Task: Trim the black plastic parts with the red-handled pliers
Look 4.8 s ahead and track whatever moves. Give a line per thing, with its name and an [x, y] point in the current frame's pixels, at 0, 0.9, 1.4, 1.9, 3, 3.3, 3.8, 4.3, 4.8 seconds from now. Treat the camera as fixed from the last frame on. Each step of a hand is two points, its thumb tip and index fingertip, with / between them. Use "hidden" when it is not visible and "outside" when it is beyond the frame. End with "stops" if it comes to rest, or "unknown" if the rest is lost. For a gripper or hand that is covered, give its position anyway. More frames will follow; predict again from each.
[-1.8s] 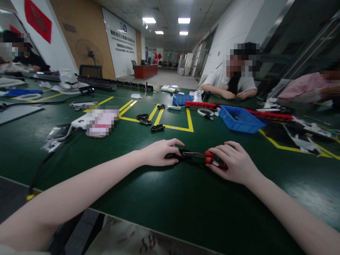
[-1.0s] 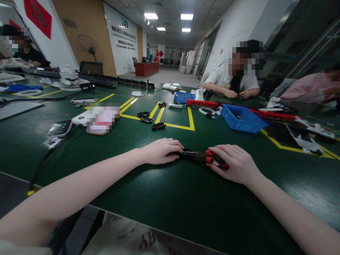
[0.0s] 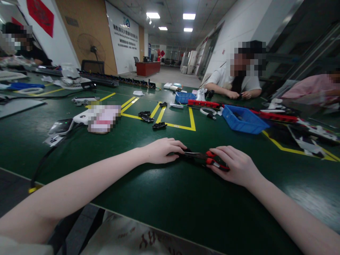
red-handled pliers: [207, 158] [204, 159] [203, 158] [206, 158] [205, 159] [203, 159] [221, 149] [241, 153] [228, 159]
right hand: [211, 164]/[209, 151] [208, 165]/[207, 153] [207, 165]/[206, 155] [210, 164]/[210, 153] [208, 165]/[207, 153] [206, 164]/[205, 153] [224, 156]/[223, 142] [245, 159]/[242, 149] [232, 166]/[228, 155]

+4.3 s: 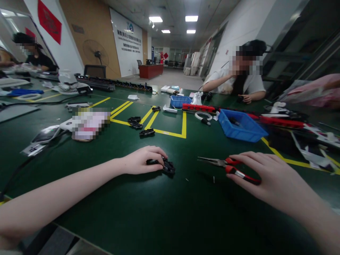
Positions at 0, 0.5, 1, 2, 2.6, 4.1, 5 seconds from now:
red-handled pliers: [226, 166] [213, 171] [209, 171] [217, 171] [206, 168] [192, 160] [190, 159]
black plastic part: [165, 166] [165, 166] [164, 167] [165, 172] [168, 171] [172, 162] [171, 160]
left hand: [162, 168]/[163, 168] [163, 168]/[164, 168] [160, 173]/[163, 170] [157, 177]/[162, 174] [162, 175]/[166, 171] [173, 167]/[171, 165] [174, 165]/[173, 163]
right hand: [229, 174]/[228, 161] [216, 180]/[214, 166] [217, 177]/[209, 160] [212, 177]/[209, 166] [205, 168]/[208, 165] [194, 153]/[194, 157] [184, 162]/[193, 160]

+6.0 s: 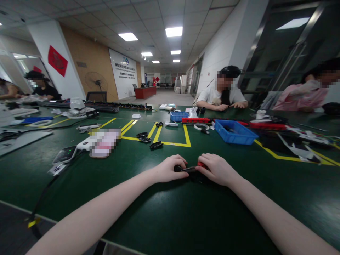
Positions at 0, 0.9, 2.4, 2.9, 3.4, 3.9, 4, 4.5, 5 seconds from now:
red-handled pliers: [198, 167] [200, 164] [202, 164] stops
left hand: [188, 176]/[185, 173] [185, 168]/[183, 168] [186, 171]/[181, 172] [182, 174]/[186, 172] [185, 176]/[185, 173] stops
right hand: [195, 166]/[201, 168] [200, 159]/[202, 163] [202, 159]/[204, 163] stops

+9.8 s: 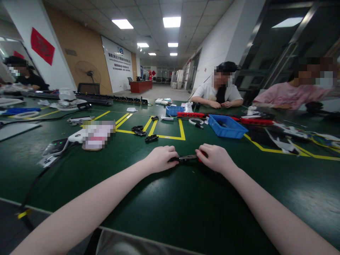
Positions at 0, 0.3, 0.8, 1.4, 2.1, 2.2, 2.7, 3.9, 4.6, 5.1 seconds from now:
left hand: [177, 162]/[177, 159] [177, 162]/[179, 160] [178, 162]/[179, 160] [177, 160]/[178, 159] [178, 161]/[179, 160] [178, 161]/[179, 160] [177, 161]/[180, 159] [177, 162]/[178, 160] [177, 160]/[182, 154] [177, 160]/[182, 155]
right hand: [196, 150]/[201, 156] [197, 149]/[202, 155] [192, 153]/[198, 156] [189, 157]/[200, 158] stops

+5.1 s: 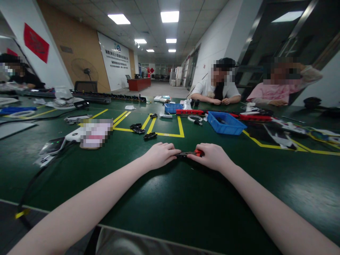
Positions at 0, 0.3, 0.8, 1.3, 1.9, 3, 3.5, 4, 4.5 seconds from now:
right hand: [188, 155]/[200, 156] [188, 155]/[200, 157] [190, 154]/[202, 156] [189, 155]/[200, 156] [191, 153]/[201, 152] [193, 148]/[201, 153] [192, 148]/[196, 153] [201, 166]/[196, 148] [203, 164]/[201, 148]

